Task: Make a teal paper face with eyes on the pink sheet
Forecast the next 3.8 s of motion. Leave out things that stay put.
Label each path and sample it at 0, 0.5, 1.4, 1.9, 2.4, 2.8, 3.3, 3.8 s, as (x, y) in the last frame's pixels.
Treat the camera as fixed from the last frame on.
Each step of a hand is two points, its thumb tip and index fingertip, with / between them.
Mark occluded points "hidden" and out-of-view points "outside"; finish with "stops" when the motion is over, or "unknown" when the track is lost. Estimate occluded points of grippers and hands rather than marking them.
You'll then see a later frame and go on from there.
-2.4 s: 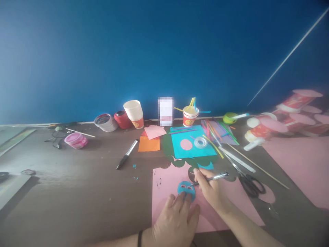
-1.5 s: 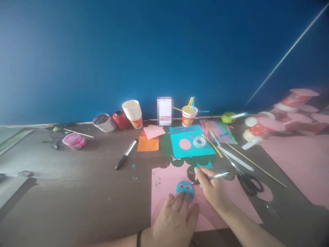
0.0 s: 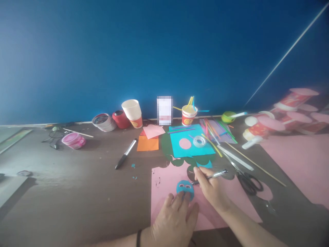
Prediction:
black and silver pen: (209, 178) (210, 177) (209, 178) (208, 178) (208, 178) (215, 175) (243, 195) (257, 224)
left hand: (191, 215)/(196, 203) (192, 216)/(196, 204) (192, 215)/(197, 204) (191, 214)/(196, 204) (192, 216)/(196, 204) (189, 215)/(199, 198) (181, 191)/(184, 190) (180, 214)/(184, 215)
right hand: (196, 169)/(199, 182) (196, 169)/(200, 182) (195, 170)/(199, 182) (195, 170)/(200, 183) (195, 170)/(200, 184) (203, 161)/(207, 175) (216, 169)/(211, 182) (214, 175)/(210, 193)

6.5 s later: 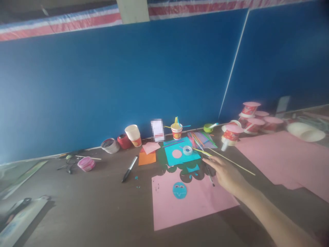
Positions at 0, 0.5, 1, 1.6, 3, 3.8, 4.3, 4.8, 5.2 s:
teal paper scrap: (193, 169) (193, 169) (193, 169) (193, 169) (191, 162) stops
right hand: (219, 170)/(203, 161) (186, 199)/(182, 183) (184, 199)/(177, 185) (182, 185)/(172, 174) (193, 158)/(191, 155) (216, 141)/(217, 137) (208, 145)/(208, 143) (207, 145)/(207, 144) (205, 147)/(204, 145)

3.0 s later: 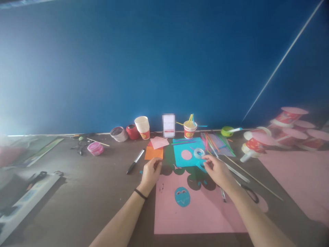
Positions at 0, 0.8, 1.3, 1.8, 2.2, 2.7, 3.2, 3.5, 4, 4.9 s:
teal paper scrap: (203, 168) (204, 168) (204, 168) (204, 168) (204, 168) (204, 168) (204, 168) (202, 167) (183, 172) (184, 179)
left hand: (161, 164)/(163, 162) (155, 159)/(154, 155) (154, 159)/(154, 156) (154, 158)/(153, 154) (153, 158)/(153, 155) (159, 160)/(158, 154) (160, 162)/(162, 160) (169, 168)/(171, 159) (181, 172)/(181, 179) (188, 185)/(183, 188)
right hand: (205, 163)/(203, 159) (239, 151)/(240, 146) (227, 153)/(227, 150) (226, 152)/(224, 150) (222, 154)/(221, 151) (216, 157)/(214, 154) (217, 154)/(215, 149) (203, 169)/(205, 171) (190, 175)/(188, 175) (187, 178)/(183, 174)

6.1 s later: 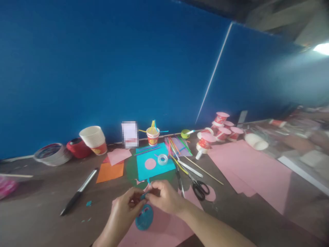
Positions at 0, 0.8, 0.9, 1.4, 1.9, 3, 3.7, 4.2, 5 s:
teal paper scrap: (145, 193) (147, 193) (147, 194) (146, 196) (146, 196) (144, 194) (138, 188) (136, 187) (107, 172)
left hand: (146, 199)/(145, 195) (144, 197)/(145, 198) (144, 198)/(145, 197) (142, 200)/(146, 200) (142, 202)/(146, 201) (141, 198)/(142, 200) (137, 192)/(136, 194) (135, 191)/(134, 194) (113, 171)/(112, 173)
right hand: (147, 195)/(143, 196) (148, 193)/(145, 195) (149, 193)/(145, 195) (148, 195)/(145, 196) (149, 195)/(146, 198) (150, 189)/(151, 193) (176, 174)/(182, 177) (175, 168)/(178, 172) (173, 175)/(164, 166)

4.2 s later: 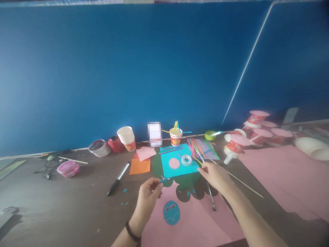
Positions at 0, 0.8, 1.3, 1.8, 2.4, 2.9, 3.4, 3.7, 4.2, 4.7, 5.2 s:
black and silver pen: (211, 194) (211, 194) (211, 194) (214, 184) (207, 183) stops
teal paper scrap: (164, 180) (140, 163) (156, 177) (157, 179) (159, 180) (157, 180) (158, 181) (159, 182) (162, 185) stops
black-handled scissors: (230, 192) (230, 192) (230, 192) (230, 192) (228, 190) (224, 188) (220, 186) (171, 181) (168, 182) stops
left hand: (164, 184)/(162, 186) (145, 164)/(144, 165) (156, 178)/(154, 182) (157, 181)/(155, 187) (158, 182)/(158, 185) (156, 182)/(157, 188) (158, 184)/(157, 190) (159, 185)/(159, 189) (164, 189)/(163, 190) (167, 190)/(164, 191) (166, 191)/(163, 193)
right hand: (200, 168)/(204, 173) (199, 176)/(189, 165) (204, 178)/(208, 180) (208, 173)/(210, 177) (215, 167)/(218, 172) unknown

